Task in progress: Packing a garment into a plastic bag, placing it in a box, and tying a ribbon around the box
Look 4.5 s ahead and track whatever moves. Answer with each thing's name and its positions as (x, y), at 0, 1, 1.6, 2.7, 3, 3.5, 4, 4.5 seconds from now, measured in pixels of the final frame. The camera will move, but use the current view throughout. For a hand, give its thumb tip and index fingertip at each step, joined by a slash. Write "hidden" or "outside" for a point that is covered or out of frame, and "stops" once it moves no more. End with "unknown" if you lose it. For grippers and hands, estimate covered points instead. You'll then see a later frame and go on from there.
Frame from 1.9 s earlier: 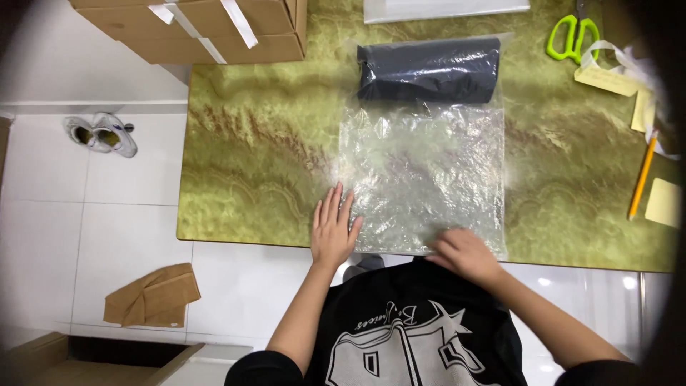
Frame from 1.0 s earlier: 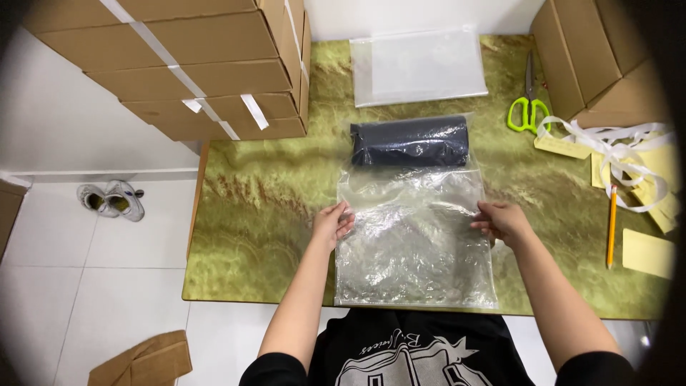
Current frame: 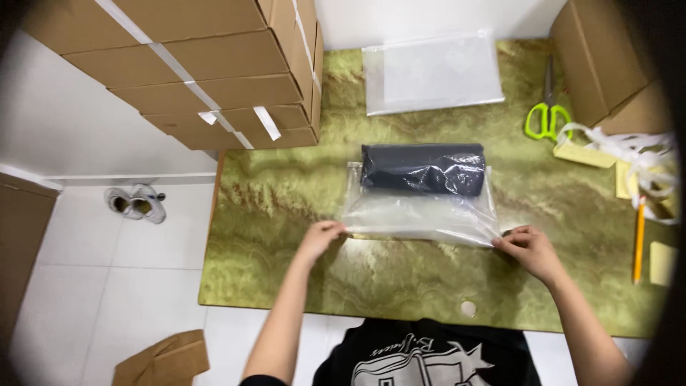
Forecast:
dark rolled garment in clear plastic bag: (421, 188) (422, 203) (425, 215) (425, 223) stops
brown cardboard box with hinged lid: (632, 27) (632, 27) (632, 27) (632, 27) (632, 27) outside outside (471, 90)
left hand: (346, 224)/(346, 226) (363, 179)/(359, 187) (370, 204)/(366, 205) (435, 134)/(446, 133) (449, 113)/(459, 111) (440, 109)/(450, 106) (456, 120)/(436, 102) (404, 151)/(377, 143)
right hand: (495, 242)/(500, 248) (483, 171)/(485, 173) (479, 200)/(482, 189) (656, 122)/(673, 95) outside/(685, 76) outside (496, 102)/(500, 117) (485, 152)/(500, 165)

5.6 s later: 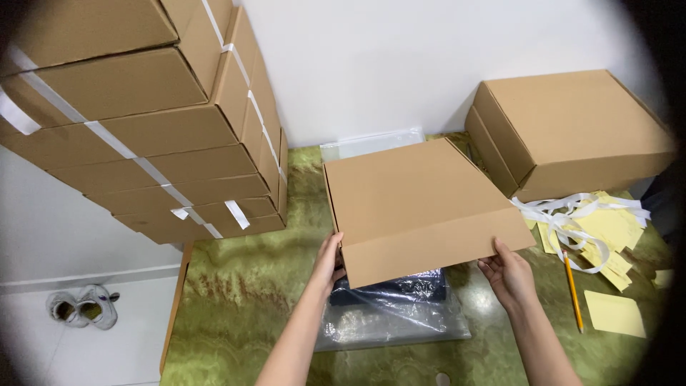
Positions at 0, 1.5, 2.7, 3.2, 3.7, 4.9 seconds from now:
dark rolled garment in clear plastic bag: (391, 306) (391, 306) (400, 331) (406, 344) (416, 254) (402, 226)
brown cardboard box with hinged lid: (418, 209) (394, 184) (394, 184) (394, 184) (394, 184) (401, 156)
left hand: (343, 232)/(337, 230) (310, 253)/(309, 250) (346, 322)/(332, 324) (340, 326)/(336, 321) (352, 250)/(341, 230) (333, 242)/(333, 215)
right hand: (496, 239)/(494, 251) (417, 127)/(414, 122) (448, 329)/(452, 331) (449, 328)/(449, 317) (475, 245)/(469, 227) (456, 121)/(467, 113)

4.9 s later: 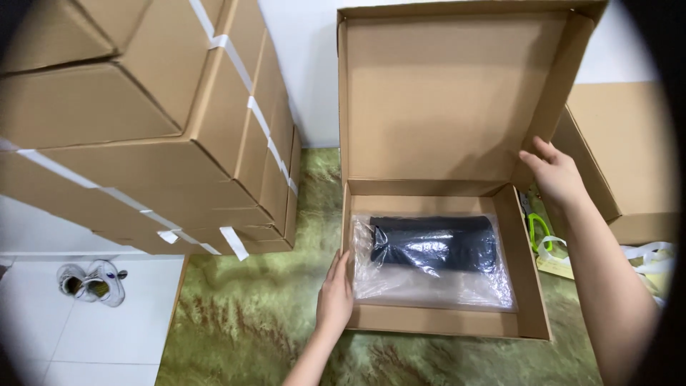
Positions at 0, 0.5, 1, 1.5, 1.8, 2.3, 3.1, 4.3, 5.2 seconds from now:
brown cardboard box with hinged lid: (445, 204) (456, 239) (446, 285) (436, 298) (435, 287) (433, 301) (477, 272) (465, 273) (430, 296)
left hand: (345, 282)/(347, 250) (330, 282)/(335, 263) (307, 296)/(317, 285) (335, 322)/(324, 300) (336, 324)/(324, 302) (336, 330)/(329, 305) (302, 291)/(310, 255) (344, 306)/(322, 266) (443, 374)/(437, 345)
right hand: (522, 154)/(537, 140) (559, 240)/(550, 222) (573, 371)/(563, 348) outside/(549, 369) (548, 371)/(541, 358) (526, 346)/(516, 335) outside/(635, 284) (574, 330)/(624, 289) (603, 369)/(614, 363)

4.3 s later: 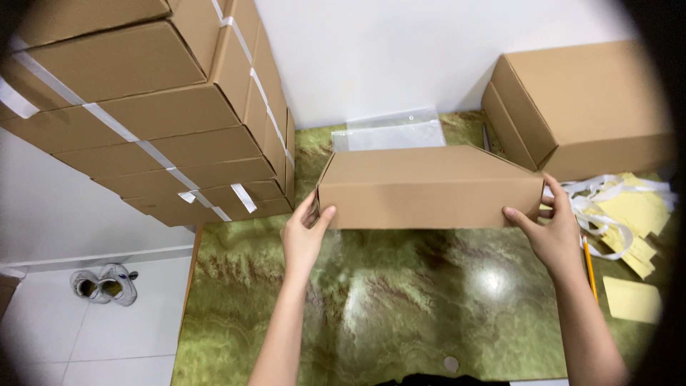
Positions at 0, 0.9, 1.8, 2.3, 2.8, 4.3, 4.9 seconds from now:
brown cardboard box with hinged lid: (429, 191) (403, 227) stops
long white ribbon: (600, 204) (600, 204) (578, 199) (577, 198) (435, 210) (451, 271) outside
orange pencil: (591, 270) (591, 270) (533, 289) (502, 298) (512, 273) (577, 247) (577, 247)
left hand: (332, 211)/(314, 189) (418, 271)/(414, 254) (524, 227)/(523, 229) (518, 187)/(519, 184) (297, 175)/(239, 195) (365, 319)/(362, 336) outside
right hand: (507, 211)/(541, 177) (552, 267)/(563, 265) (533, 250)/(536, 231) (496, 279)/(497, 270) (508, 290)/(516, 299) (534, 249)/(555, 215) outside

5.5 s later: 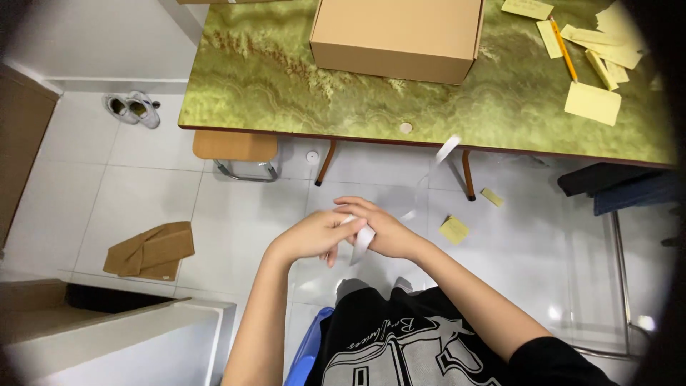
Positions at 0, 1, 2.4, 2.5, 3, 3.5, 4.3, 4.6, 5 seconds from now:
long white ribbon: (362, 236) (412, 169) (471, 167) (474, 165) (486, 186) (463, 200) (441, 208) (451, 189) (450, 205)
left hand: (357, 222)/(357, 241) (385, 164)/(395, 206) (329, 219)/(340, 224) (327, 221)/(339, 225) (332, 259)/(333, 253) (342, 247)/(343, 223) (437, 207)/(436, 221) (430, 191)/(429, 200) (460, 211)/(449, 210)
right hand: (350, 240)/(338, 212) (437, 193)/(428, 206) (619, 118)/(616, 141) (624, 119)/(616, 143) (625, 120)/(624, 122) (542, 148)/(539, 144) (459, 209)/(460, 200) (488, 203)/(488, 174) (496, 186)/(478, 168)

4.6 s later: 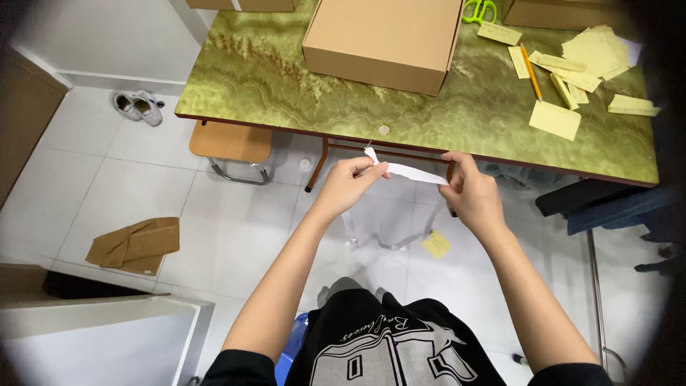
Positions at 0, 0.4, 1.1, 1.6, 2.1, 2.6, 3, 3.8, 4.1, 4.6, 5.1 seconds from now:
long white ribbon: (409, 173) (400, 177) (387, 168) (384, 160) (386, 165) (383, 174) (382, 169) (406, 147) (392, 117) (369, 47) (363, 21)
left hand: (387, 168)/(387, 178) (407, 181)/(400, 183) (348, 157)/(343, 164) (267, 161)/(267, 176) (288, 150)/(292, 168) (374, 170)/(364, 186) (351, 160)/(338, 177) (337, 146)/(330, 155) (320, 117)/(313, 126) (300, 31)/(296, 43) (295, 3)/(290, 13)
right hand: (445, 191)/(445, 163) (445, 167)/(433, 154) (428, 183)/(429, 186) (484, 160)/(491, 165) (480, 183)/(501, 190) (417, 160)/(391, 161) (409, 182)/(412, 189) (481, 143)/(487, 156) (467, 114)/(474, 126) (446, 55)/(449, 67) (438, 29)/(441, 42)

